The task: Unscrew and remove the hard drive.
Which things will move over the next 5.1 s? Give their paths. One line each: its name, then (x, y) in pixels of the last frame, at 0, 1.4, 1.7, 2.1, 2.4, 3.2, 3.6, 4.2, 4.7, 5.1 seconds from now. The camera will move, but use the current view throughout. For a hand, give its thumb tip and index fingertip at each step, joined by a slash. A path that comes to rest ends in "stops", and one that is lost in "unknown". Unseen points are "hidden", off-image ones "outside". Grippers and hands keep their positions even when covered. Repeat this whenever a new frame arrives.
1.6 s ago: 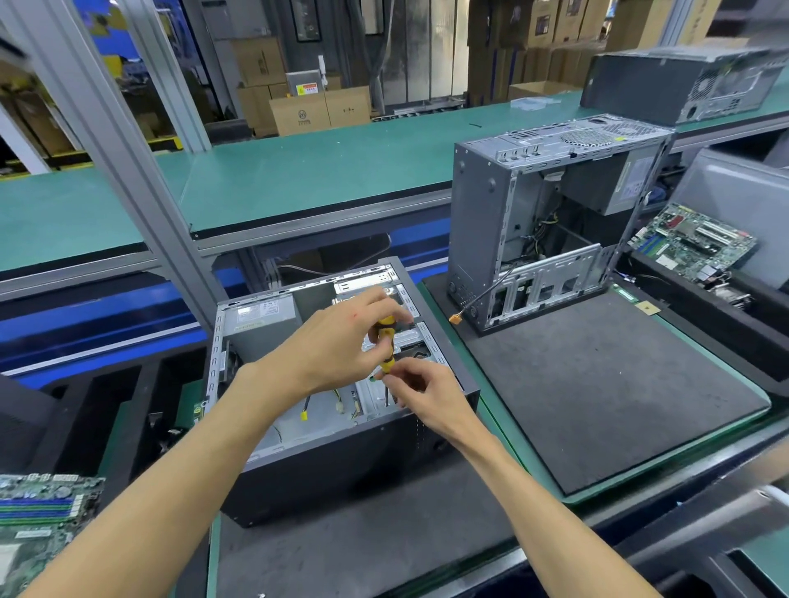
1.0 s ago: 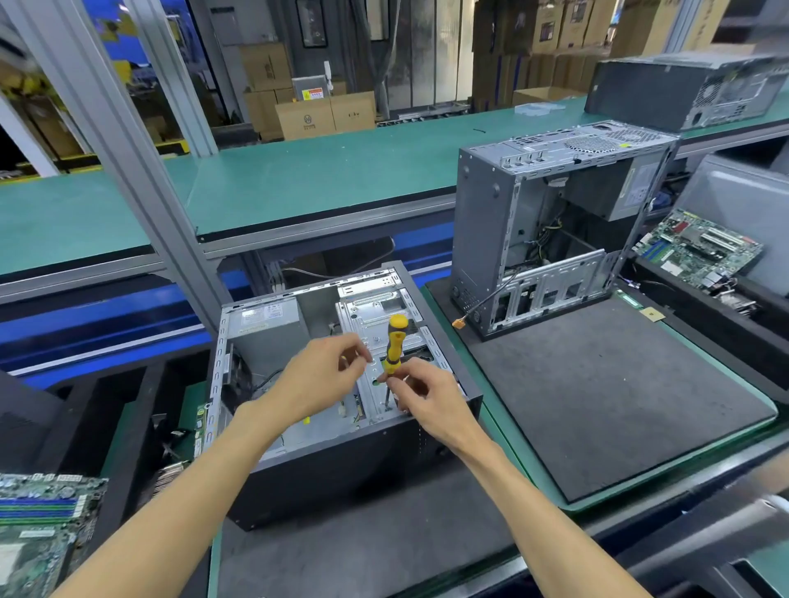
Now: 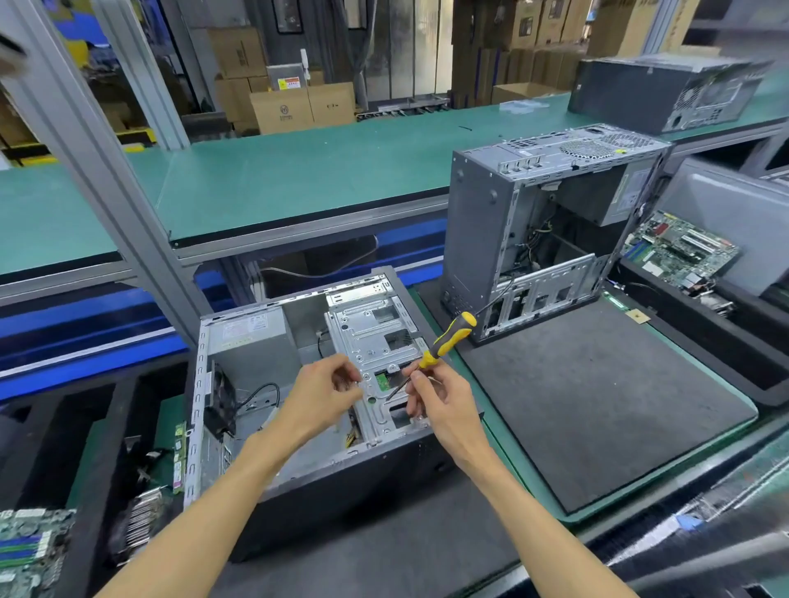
yellow and black screwdriver: (440, 348) (470, 347) (457, 361) (452, 366) (445, 368) (434, 371) (434, 369) (424, 372) (432, 380) (430, 381)
left hand: (355, 391)/(360, 387) (362, 355)/(364, 352) (397, 357)/(405, 356) (402, 384)/(415, 388) (402, 384)/(415, 388) (452, 361)/(433, 345) (442, 356)/(455, 340) (457, 347)/(404, 340) (461, 357)/(422, 347) (425, 355)/(447, 355)
right hand: (413, 374)/(404, 377) (444, 368)/(433, 369) (439, 386)/(430, 390) (432, 391)/(425, 396) (427, 392)/(419, 396) (420, 399)/(417, 408) (418, 395)/(415, 409) (411, 396)/(409, 405) (415, 395)/(420, 406) (414, 397)/(415, 410)

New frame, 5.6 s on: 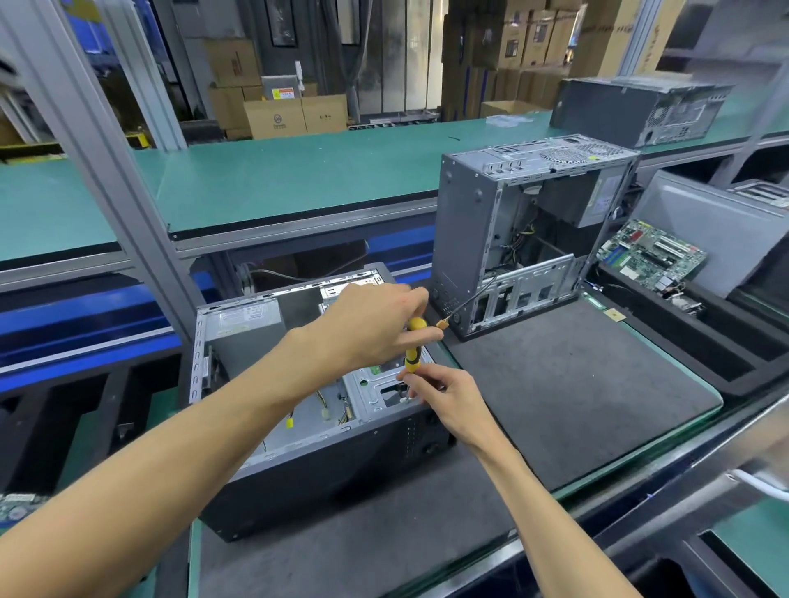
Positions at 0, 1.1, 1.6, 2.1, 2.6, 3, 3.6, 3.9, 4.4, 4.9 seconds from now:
left hand: (440, 327)/(412, 320) (437, 321)/(393, 315) (449, 330)/(405, 324) (440, 333)/(403, 320) (445, 327)/(411, 313) (440, 322)/(405, 314) (433, 332)/(441, 317) (442, 326)/(402, 321) (447, 331)/(414, 320) (445, 329)/(433, 317)

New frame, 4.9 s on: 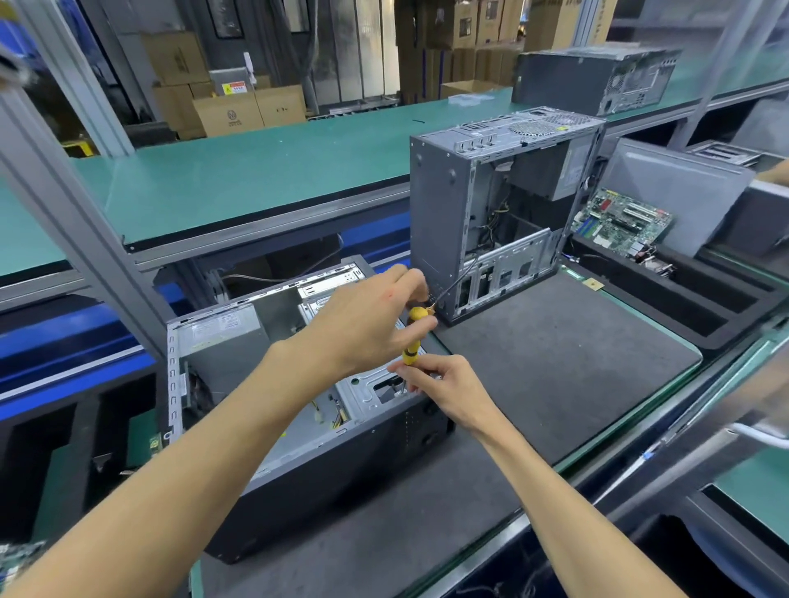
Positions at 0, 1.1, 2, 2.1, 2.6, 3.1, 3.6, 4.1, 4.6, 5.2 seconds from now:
yellow and black screwdriver: (412, 345) (411, 346) (419, 349) (417, 347) (410, 344) (415, 341) (436, 344) (417, 341) (423, 354) (415, 344)
left hand: (435, 317)/(421, 305) (425, 324)/(417, 319) (437, 328)/(412, 315) (439, 325)/(413, 312) (437, 323)/(432, 314) (428, 323)/(436, 307) (384, 365)/(397, 363) (395, 388)/(409, 386) stops

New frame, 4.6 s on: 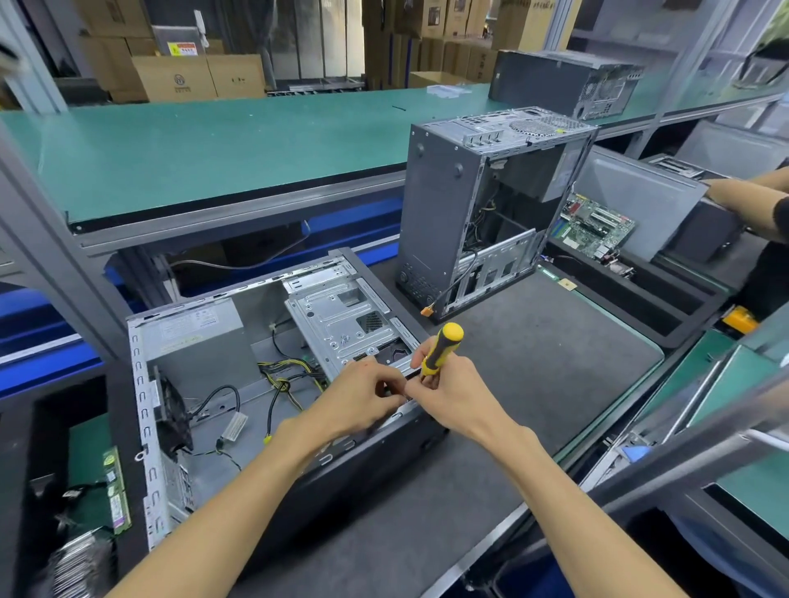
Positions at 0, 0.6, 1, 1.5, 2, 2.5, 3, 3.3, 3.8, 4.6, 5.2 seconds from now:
yellow and black screwdriver: (435, 359) (425, 349) (437, 364) (444, 352) (433, 353) (433, 340) (425, 358) (429, 356) (414, 352) (425, 351) (423, 347)
right hand: (411, 383)/(415, 372) (402, 373)/(408, 368) (412, 382)/(412, 373) (415, 380)/(416, 366) (409, 381)/(411, 369) (410, 369)/(416, 367) (400, 376)/(415, 368) (409, 381)/(410, 366) (397, 373)/(408, 368) (404, 371)/(404, 364) (395, 371)/(408, 360)

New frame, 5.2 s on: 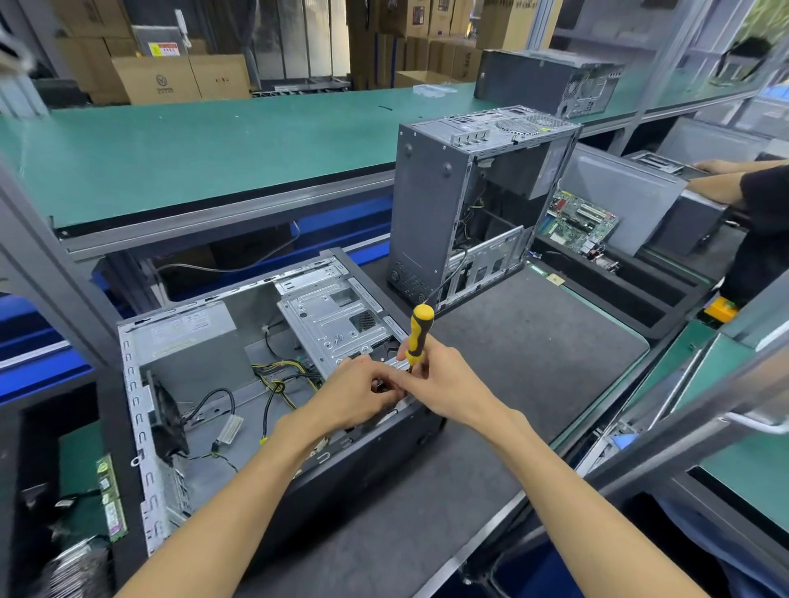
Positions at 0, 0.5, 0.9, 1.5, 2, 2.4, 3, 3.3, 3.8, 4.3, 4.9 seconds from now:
yellow and black screwdriver: (417, 344) (423, 346) (423, 348) (417, 347) (427, 349) (426, 349) (426, 344) (424, 342) (450, 337) (468, 331) (465, 330)
right hand: (390, 369)/(402, 358) (406, 370)/(403, 356) (407, 363)/(403, 354) (399, 371)/(398, 360) (407, 369)/(406, 355) (408, 362)/(403, 357) (412, 366)/(403, 359) (402, 370)/(403, 364) (423, 352)/(421, 352) (434, 342)/(431, 345) (430, 339)/(429, 343)

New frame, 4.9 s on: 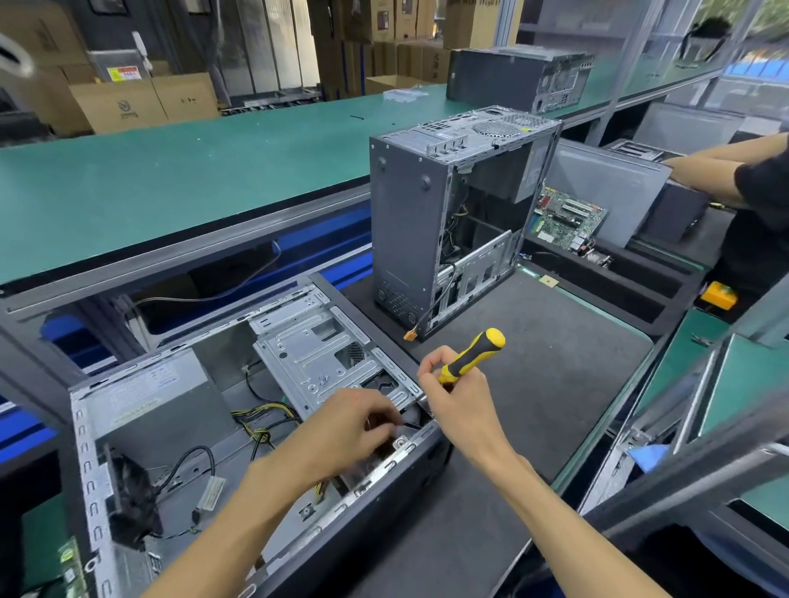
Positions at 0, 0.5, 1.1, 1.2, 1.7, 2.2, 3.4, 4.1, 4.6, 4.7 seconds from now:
yellow and black screwdriver: (464, 363) (417, 356) (405, 345) (404, 344) (405, 341) (444, 361) (403, 383) stops
hard drive with green circuit board: hidden (361, 401) (361, 401) (361, 401) (361, 401) (361, 401) (352, 434) stops
left hand: (397, 424)/(404, 421) (307, 364)/(323, 364) (306, 374)/(317, 372) (307, 372)/(319, 371) (314, 369)/(325, 365) (372, 408)/(383, 401) (332, 425)/(339, 435) (322, 428)/(332, 429) (321, 425)/(332, 429) (316, 420)/(333, 427)
right hand: (425, 375)/(424, 382) (376, 360)/(381, 374) (368, 353)/(370, 362) (368, 351)/(368, 360) (369, 352)/(367, 360) (402, 354)/(397, 353) (386, 366)/(377, 369) stops

